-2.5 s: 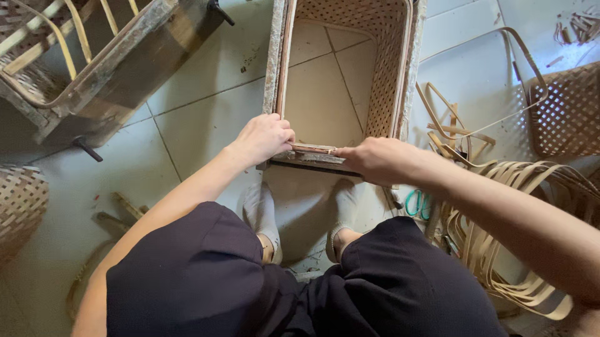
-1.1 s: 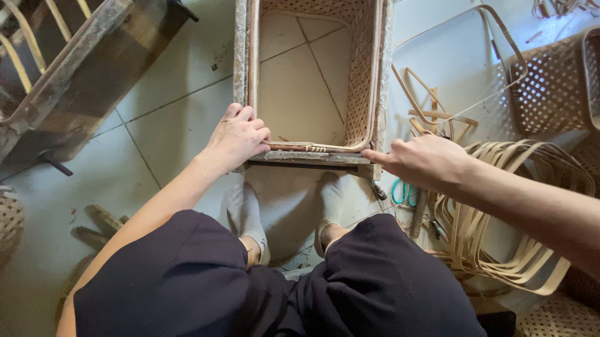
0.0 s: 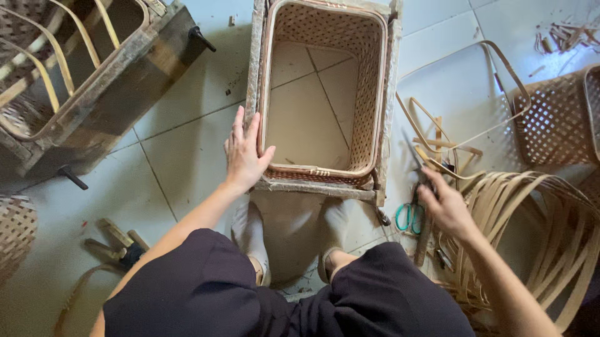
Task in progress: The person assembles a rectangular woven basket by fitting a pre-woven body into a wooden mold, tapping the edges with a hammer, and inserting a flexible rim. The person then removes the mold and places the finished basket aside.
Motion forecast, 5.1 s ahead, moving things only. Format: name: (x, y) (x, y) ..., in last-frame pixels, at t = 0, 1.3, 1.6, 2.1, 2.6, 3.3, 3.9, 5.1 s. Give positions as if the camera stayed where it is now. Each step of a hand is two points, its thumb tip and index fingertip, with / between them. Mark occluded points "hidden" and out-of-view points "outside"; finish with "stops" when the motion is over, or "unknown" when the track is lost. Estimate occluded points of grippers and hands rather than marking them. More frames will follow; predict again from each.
rectangular wooden mold with reddish lining: (321, 101) (321, 101) (321, 101) (318, 101) (325, 84) (325, 84) (322, 98) (315, 104)
dark-bladed knife with wooden handle: (421, 168) (426, 60) (390, 187) stops
left hand: (272, 150)/(254, 115) (286, 157)/(289, 137) (313, 180)/(316, 169) (315, 174)/(318, 165) (312, 163)/(314, 142) (266, 120)/(261, 82) (267, 112)/(263, 72) (265, 96)/(255, 56)
right hand: (421, 188)/(423, 166) (418, 80)/(423, 67) (381, 205)/(386, 170) (356, 207)/(366, 187) (377, 199)/(379, 181) (368, 139)/(383, 105) (321, 191)/(314, 182) (317, 193)/(304, 172)

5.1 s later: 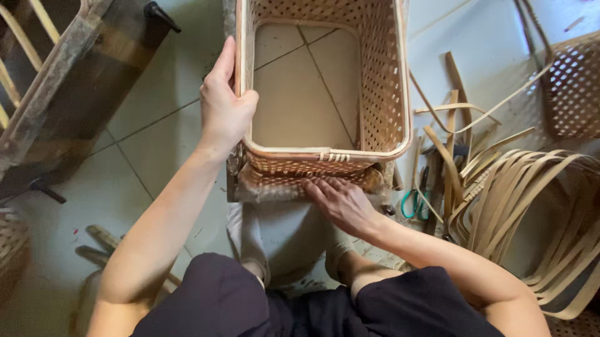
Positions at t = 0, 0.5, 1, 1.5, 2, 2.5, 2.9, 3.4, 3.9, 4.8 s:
rectangular woven basket: (322, 70) (324, 72) (327, 100) (321, 78) (426, 29) outside outside outside outside outside
rectangular wooden mold with reddish lining: (311, 94) (323, 97) stops
left hand: (246, 90)/(226, 36) (253, 104)/(227, 49) (255, 115)/(220, 63) (255, 110)/(240, 59) (152, 124)/outside (253, 100)/(254, 19) (266, 110)/(245, 36) (250, 99)/(231, 40) (212, 92)/(199, 42) (211, 152)/(215, 130)
right hand: (321, 201)/(304, 178) (428, 74)/(451, 22) unknown

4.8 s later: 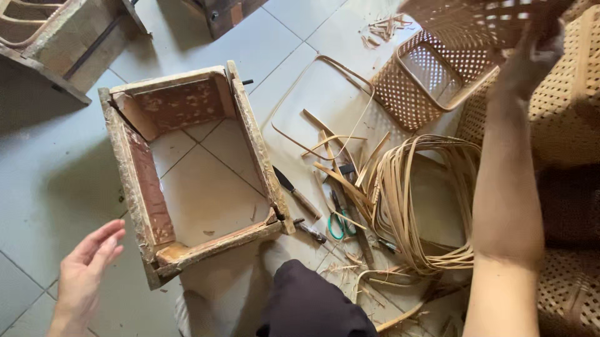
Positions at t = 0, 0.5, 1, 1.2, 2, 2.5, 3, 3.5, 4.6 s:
rectangular woven basket: (487, 19) (470, 52) (407, 83) stops
rectangular wooden mold with reddish lining: (195, 170) (206, 146) (200, 149) (202, 144) (201, 157) (204, 158) (194, 181) (202, 187) (201, 191)
left hand: (110, 238)/(114, 222) (166, 253)/(148, 228) (182, 242)/(164, 219) (186, 242)/(159, 219) (172, 231)/(161, 226) (182, 250)/(169, 232) (189, 306)/(188, 274) (124, 161)/(89, 140) (166, 126)/(157, 111)
right hand: (533, 17)/(533, 17) (511, 49)/(511, 49) (252, 218)/(231, 202) (230, 221)/(217, 210) (268, 205)/(253, 175) (268, 212)/(260, 196) (279, 236)/(263, 218) (193, 119)/(167, 97) (218, 125)/(229, 88)

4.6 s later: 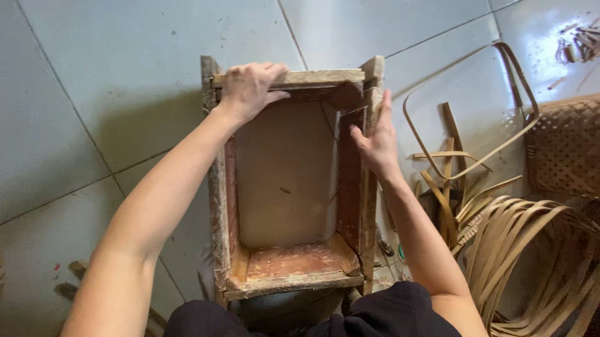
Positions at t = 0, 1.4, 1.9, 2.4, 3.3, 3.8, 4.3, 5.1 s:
left hand: (288, 96)/(285, 72) (287, 98)/(284, 56) (232, 60)/(221, 62) (239, 65)/(233, 72) (240, 68)/(226, 58) (239, 69)/(220, 56) (238, 71)/(215, 60) (238, 68)/(214, 56)
right hand: (354, 125)/(394, 82) (346, 145)/(345, 139) (363, 123)/(377, 87) (388, 96)/(374, 90) (387, 90)/(375, 82) stops

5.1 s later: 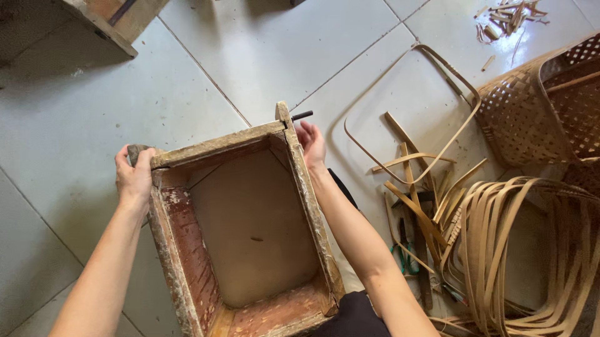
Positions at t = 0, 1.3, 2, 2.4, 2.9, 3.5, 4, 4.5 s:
rectangular wooden mold with reddish lining: (246, 234) (245, 241) (246, 247) (250, 243) (249, 248) (228, 212) (222, 183) (225, 181)
left hand: (153, 152)/(130, 145) (156, 153)/(150, 154) (150, 151)/(144, 148) (153, 154)/(147, 151) (149, 180)/(135, 176) (190, 307)/(191, 295) (185, 307)/(179, 295) (191, 303)/(178, 291)
right hand: (314, 121)/(300, 117) (314, 126)/(299, 123) (285, 121)/(288, 105) (285, 122)/(292, 108) (304, 136)/(294, 116) (326, 270)/(321, 238) (364, 232)/(346, 223) (357, 245)/(341, 238)

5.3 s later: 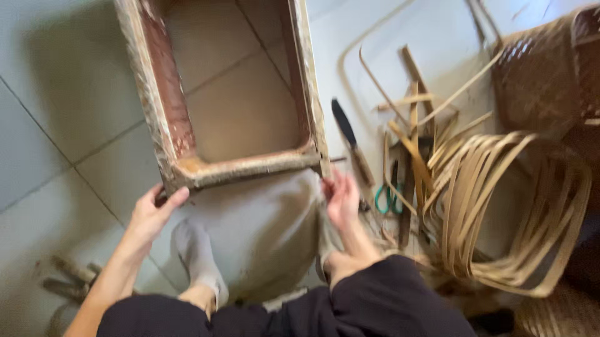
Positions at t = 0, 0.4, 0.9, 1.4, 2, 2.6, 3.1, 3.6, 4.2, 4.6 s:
rectangular wooden mold with reddish lining: (227, 77) (232, 64) (227, 60) (234, 64) (237, 71) (234, 65) (230, 83) (229, 81) (221, 78) (213, 79)
small metal socket wrench: (366, 210) hidden hidden hidden hidden hidden hidden hidden (352, 163) (327, 164)
left hand: (183, 194)/(176, 184) (178, 186)/(172, 179) (180, 194)/(168, 176) (184, 208)/(172, 181) (185, 209)/(188, 196) (184, 203)/(188, 194) (181, 204)/(172, 185) (181, 200)/(170, 177) (178, 203)/(176, 199) (177, 204)/(171, 200)
right hand: (347, 173)/(333, 165) (350, 170)/(339, 166) (349, 169)/(340, 167) (351, 175)/(342, 173) (331, 172)/(329, 159) (329, 161)/(328, 152) (326, 158)/(325, 150) (331, 154)/(330, 151) (366, 172)/(363, 157) (342, 164)/(334, 152)

